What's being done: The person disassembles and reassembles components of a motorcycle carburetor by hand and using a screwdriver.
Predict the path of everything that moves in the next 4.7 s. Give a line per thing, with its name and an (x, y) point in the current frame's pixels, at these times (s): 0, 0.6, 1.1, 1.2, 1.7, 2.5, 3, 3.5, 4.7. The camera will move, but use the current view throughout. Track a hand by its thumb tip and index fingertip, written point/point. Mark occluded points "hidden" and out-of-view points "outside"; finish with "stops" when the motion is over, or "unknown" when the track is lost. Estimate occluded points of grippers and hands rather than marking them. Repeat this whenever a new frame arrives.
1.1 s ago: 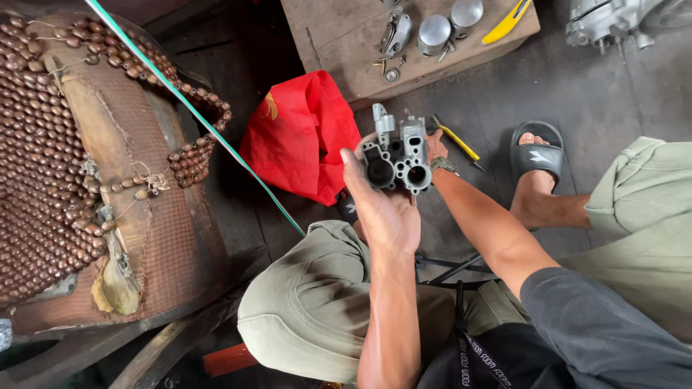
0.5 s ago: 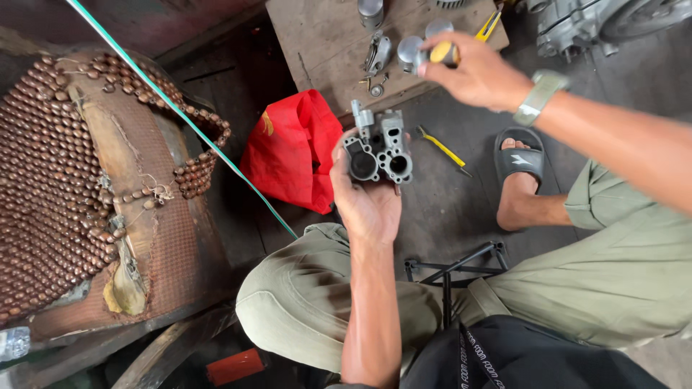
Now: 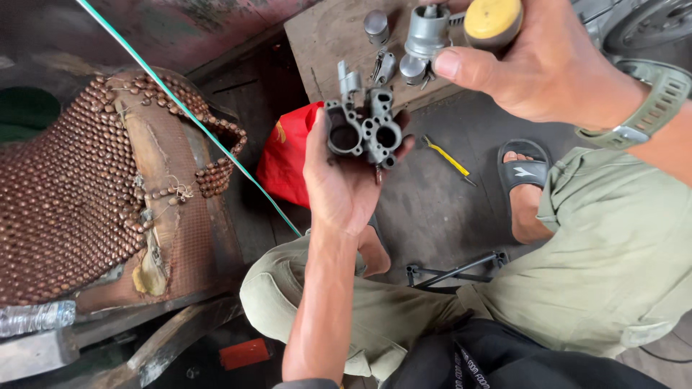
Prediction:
grey metal carburetor body: (363, 128) (403, 127) (384, 130) (383, 132) (389, 130) (383, 134) (383, 134) (385, 135) (310, 146)
grey metal carburetor cover: (428, 31) (393, 114) (378, 115) (383, 99) (392, 76) (386, 125) (380, 130) (374, 127) (281, 158)
screwdriver with yellow and black handle: (493, 23) (415, 96) (353, 98) (364, 86) (387, 66) (330, 123) (321, 131) (306, 128) (392, 145)
left hand: (321, 114)/(368, 96) (361, 110)/(384, 89) (348, 110)/(371, 98) (349, 109)/(373, 96) (353, 110)/(378, 95) (350, 113)/(375, 101) (347, 116)/(371, 103) (350, 120)/(370, 107) (257, 155)/(298, 114)
right hand: (435, 63)/(431, 10) (411, 156)/(393, 104) (398, 152)/(381, 104) (405, 142)/(390, 86) (411, 112)/(397, 54) (399, 159)/(386, 120) (395, 161)/(378, 125) (390, 157)/(375, 120) (421, 157)/(415, 146)

